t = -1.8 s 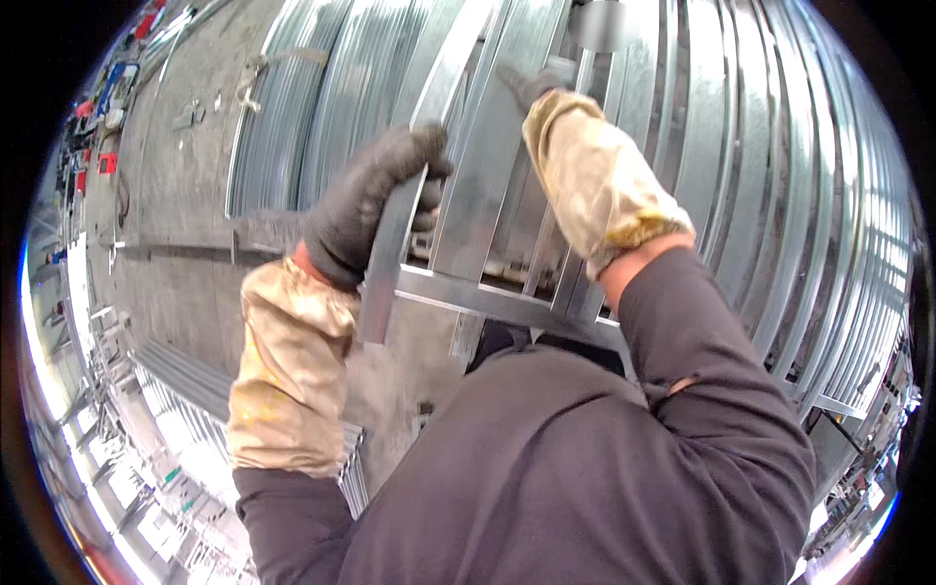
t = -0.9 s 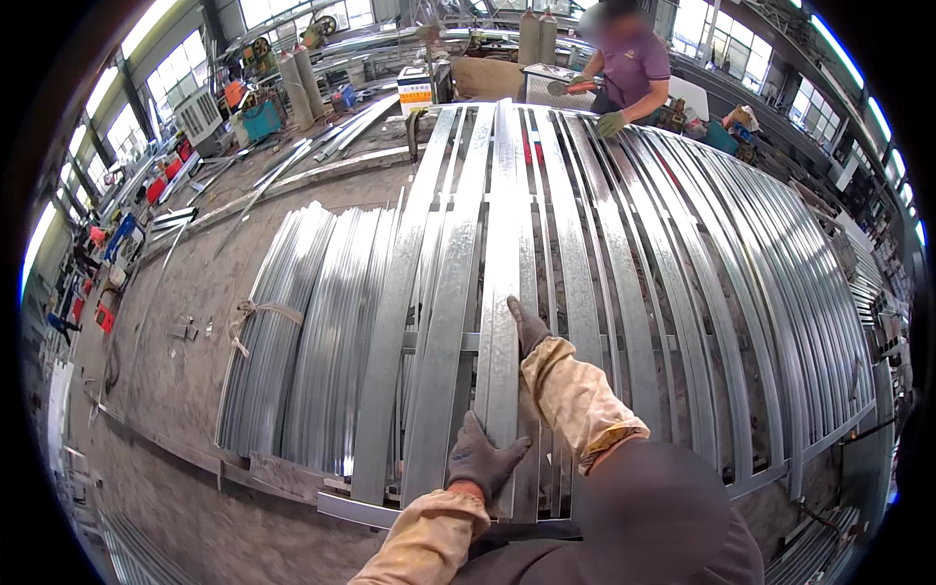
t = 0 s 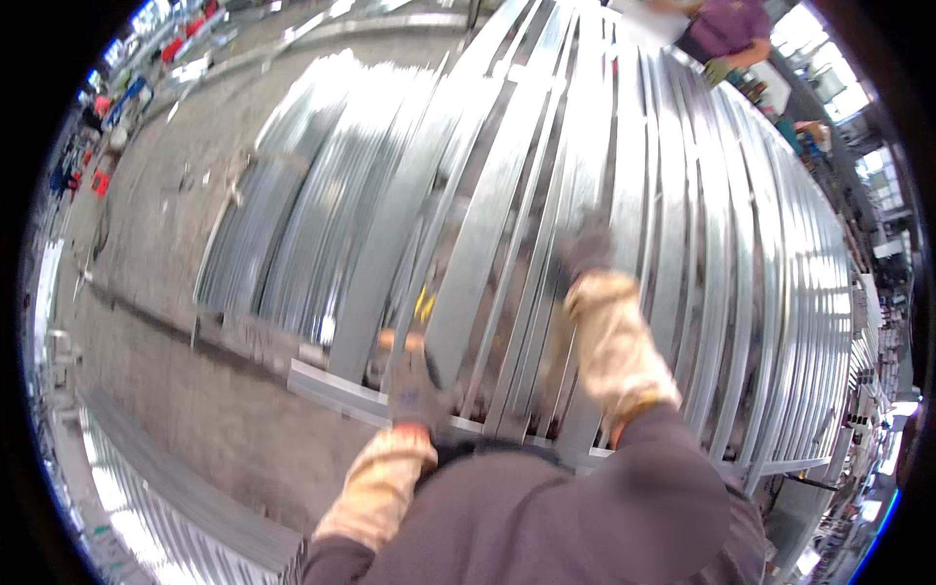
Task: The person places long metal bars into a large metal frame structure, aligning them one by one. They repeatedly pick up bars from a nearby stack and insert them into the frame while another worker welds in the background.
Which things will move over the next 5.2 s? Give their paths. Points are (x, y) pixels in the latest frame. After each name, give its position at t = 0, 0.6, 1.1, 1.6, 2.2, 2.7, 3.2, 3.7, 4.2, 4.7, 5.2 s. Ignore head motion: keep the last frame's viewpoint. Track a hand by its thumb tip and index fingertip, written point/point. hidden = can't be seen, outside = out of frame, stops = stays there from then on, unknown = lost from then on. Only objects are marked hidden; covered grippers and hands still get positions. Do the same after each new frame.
wide galvanized metal bar: (585, 164) (579, 182) stops
wide galvanized metal bar: (500, 168) (513, 135) (477, 250) (491, 179) (499, 134) (478, 223) (474, 241) (480, 240) (511, 142) stops
wide galvanized metal bar: (409, 175) (409, 175) (409, 175) (409, 175) (409, 175) (409, 175) (381, 263) (385, 255) (379, 258) (380, 191) (472, 133)
left hand: (457, 384)/(420, 345) (463, 387)/(422, 343) (391, 429)/(368, 407) (412, 425)/(404, 396) (411, 422)/(410, 397) (372, 399)/(352, 377) (371, 304)/(358, 305) (368, 300)/(359, 311) (366, 304)/(361, 315) (356, 300)/(351, 300) (410, 381)/(390, 371)
right hand: (556, 225)/(583, 210) (470, 249)/(493, 237) (476, 228)/(499, 226) (468, 240)/(495, 235) (463, 249)/(482, 244) (470, 241)/(486, 245) (469, 231)/(493, 231) (474, 240)/(508, 235) (379, 398)/(385, 345) (391, 336)/(408, 313) (416, 258)/(431, 257)

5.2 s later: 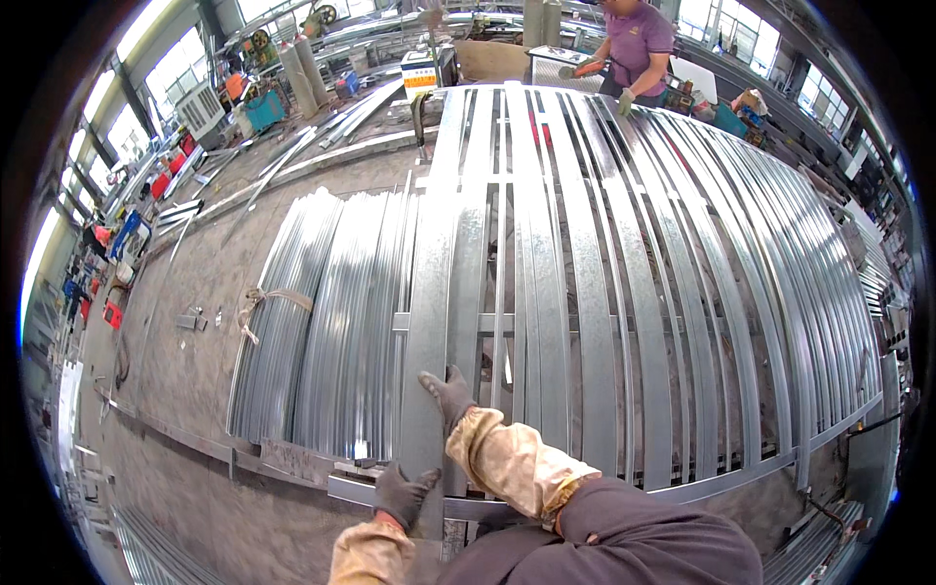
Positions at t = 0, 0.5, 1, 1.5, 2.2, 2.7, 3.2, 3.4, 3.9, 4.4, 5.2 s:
wide galvanized metal bar: (471, 249) (471, 249) (471, 249) (463, 326) (476, 231) (447, 245) (430, 241) (439, 234) (417, 310) (415, 355) (428, 330)
wide galvanized metal bar: (436, 256) (525, 253) (574, 301) (565, 287) (542, 230) stops
left hand: (436, 473)/(418, 469) (534, 431)/(507, 426) (449, 482)/(445, 467) (476, 465)/(436, 430) (477, 467)/(420, 429) (459, 481)/(407, 445) (442, 463)/(393, 428) (433, 459)/(387, 424) (420, 456)/(377, 425) (398, 465)/(378, 430) (353, 455)/(349, 445)
right hand: (419, 371)/(435, 367) (522, 334)/(533, 327) (570, 323)/(575, 319) (567, 338)/(591, 329) (492, 313)/(499, 304) (439, 329)/(454, 336) (424, 315)/(436, 324) (428, 319)/(444, 324) (403, 333)/(422, 324) (404, 363)/(410, 328) (398, 364)/(404, 334)

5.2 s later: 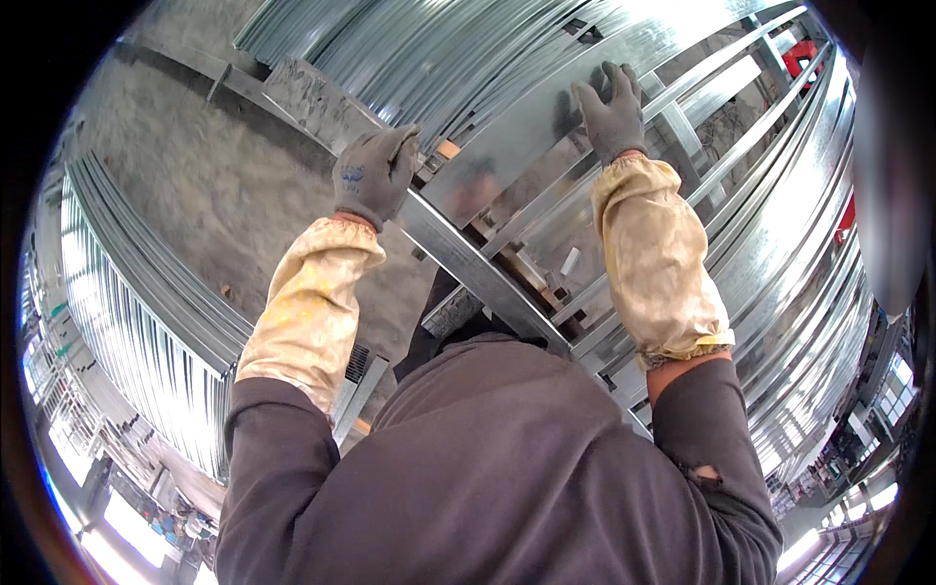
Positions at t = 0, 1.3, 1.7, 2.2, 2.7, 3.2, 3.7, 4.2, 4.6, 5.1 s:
wide galvanized metal bar: (600, 76) (580, 83) (563, 89) (581, 98) (588, 108) (592, 106) (632, 61) (603, 90) stops
wide galvanized metal bar: (775, 205) (775, 205) (775, 205) (775, 205) (775, 205) (775, 205) (775, 205) (782, 214) (797, 191) (772, 140)
left hand: (412, 147)/(414, 129) (383, 163)/(400, 148) (388, 165)/(410, 150) (378, 167)/(399, 165) (380, 163)/(398, 167) (381, 161)/(397, 167) (377, 160)/(395, 160) (400, 159)/(399, 144) (630, 326)/(616, 300) (589, 276)/(562, 256)
right hand: (576, 87)/(607, 65) (501, 110)/(521, 98) (513, 103)/(518, 87) (536, 96)/(619, 89) (544, 97)/(619, 83) (544, 96)/(612, 81) (548, 118)/(610, 100) (663, 302)/(706, 316) (670, 283)/(667, 280) (634, 195)/(627, 199)

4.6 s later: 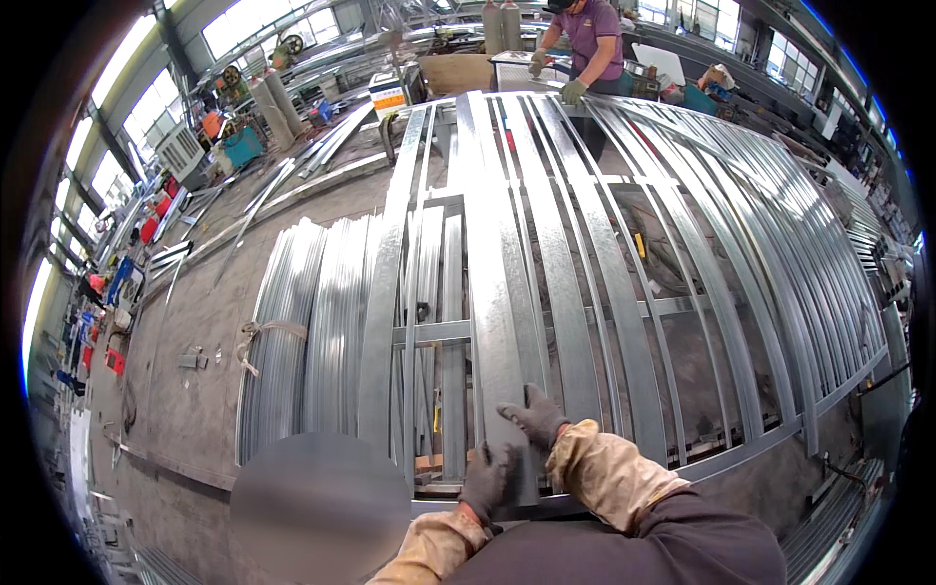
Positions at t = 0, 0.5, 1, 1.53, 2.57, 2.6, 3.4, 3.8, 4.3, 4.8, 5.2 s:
wide galvanized metal bar: (515, 256) (515, 256) (515, 256) (515, 256) (515, 256) (515, 256) (530, 259) (546, 264) (562, 268) (583, 278) (574, 281)
wide galvanized metal bar: (487, 263) (450, 272) (441, 352) (446, 367) (456, 268) stops
left hand: (510, 452)/(501, 448) (463, 455)/(453, 460) (433, 496)/(414, 477) (436, 511)/(414, 487) (446, 503)/(438, 483) (453, 502)/(446, 482) (542, 434)/(535, 422) (576, 391)/(567, 377) (597, 352)/(575, 356) (597, 334)/(590, 337) (583, 367)/(577, 359)
right hand: (502, 407)/(518, 402) (455, 392)/(460, 396) (447, 391)/(467, 378) (447, 374)/(477, 366) (574, 481)/(583, 462) (584, 480)/(592, 462) (556, 417)/(574, 410) (605, 423)/(605, 421) (622, 477)/(631, 458) (631, 465)/(637, 449) (592, 443)/(607, 429)

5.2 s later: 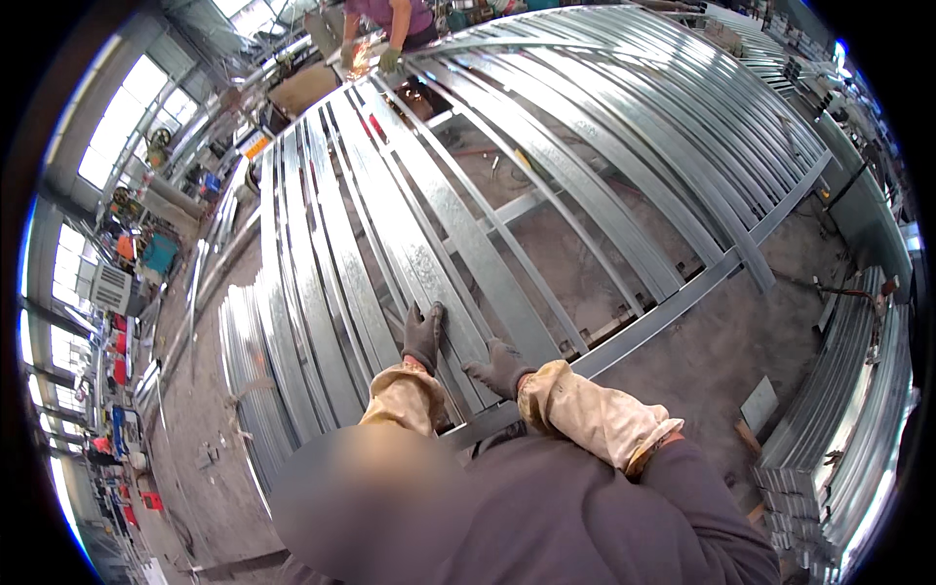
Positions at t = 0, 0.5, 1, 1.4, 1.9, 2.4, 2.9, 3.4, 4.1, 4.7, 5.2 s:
wide galvanized metal bar: (407, 234) (424, 291) (428, 297) (422, 281) (418, 271) (418, 271) (418, 271) hidden hidden hidden hidden
left hand: (437, 304)/(434, 298) (430, 341)/(428, 330) (453, 372)/(438, 352) (451, 371)/(436, 349) (439, 365)/(429, 350) (442, 366)/(429, 346) (447, 314)/(428, 291) (728, 534)/(738, 522) unknown
right hand: (464, 368)/(487, 348) (471, 376)/(484, 353) (508, 392)/(501, 378) (509, 398)/(493, 383) (512, 388)/(497, 370) (505, 388)/(498, 373) (610, 455)/(616, 444) (621, 564)/(619, 559) outside/(551, 584) outside outside

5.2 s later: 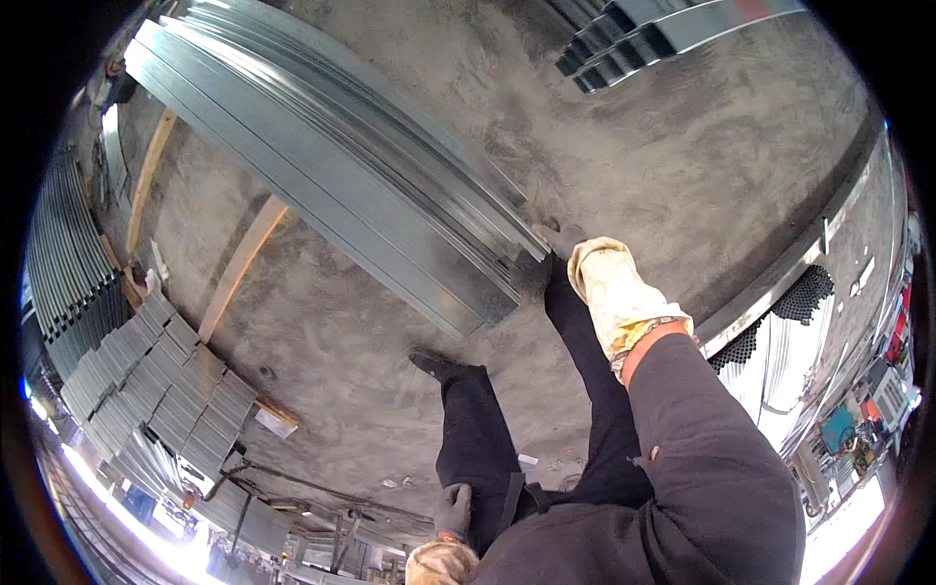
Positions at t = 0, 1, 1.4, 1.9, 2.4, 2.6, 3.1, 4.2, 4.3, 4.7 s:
long galvanized metal bar: (402, 124) (395, 92) (360, 32) (175, 291) (315, 551) (331, 580) outside outside outside outside
left hand: (465, 486)/(467, 487) (439, 462)/(442, 482) (435, 456)/(429, 463) (426, 438)/(431, 421) outside outside outside outside outside outside
right hand: (534, 226)/(541, 216) (496, 180)/(517, 166) (544, 175)/(566, 161) (469, 457)/(472, 452) (283, 422)/(298, 406) (310, 495)/(283, 472) outside outside outside outside

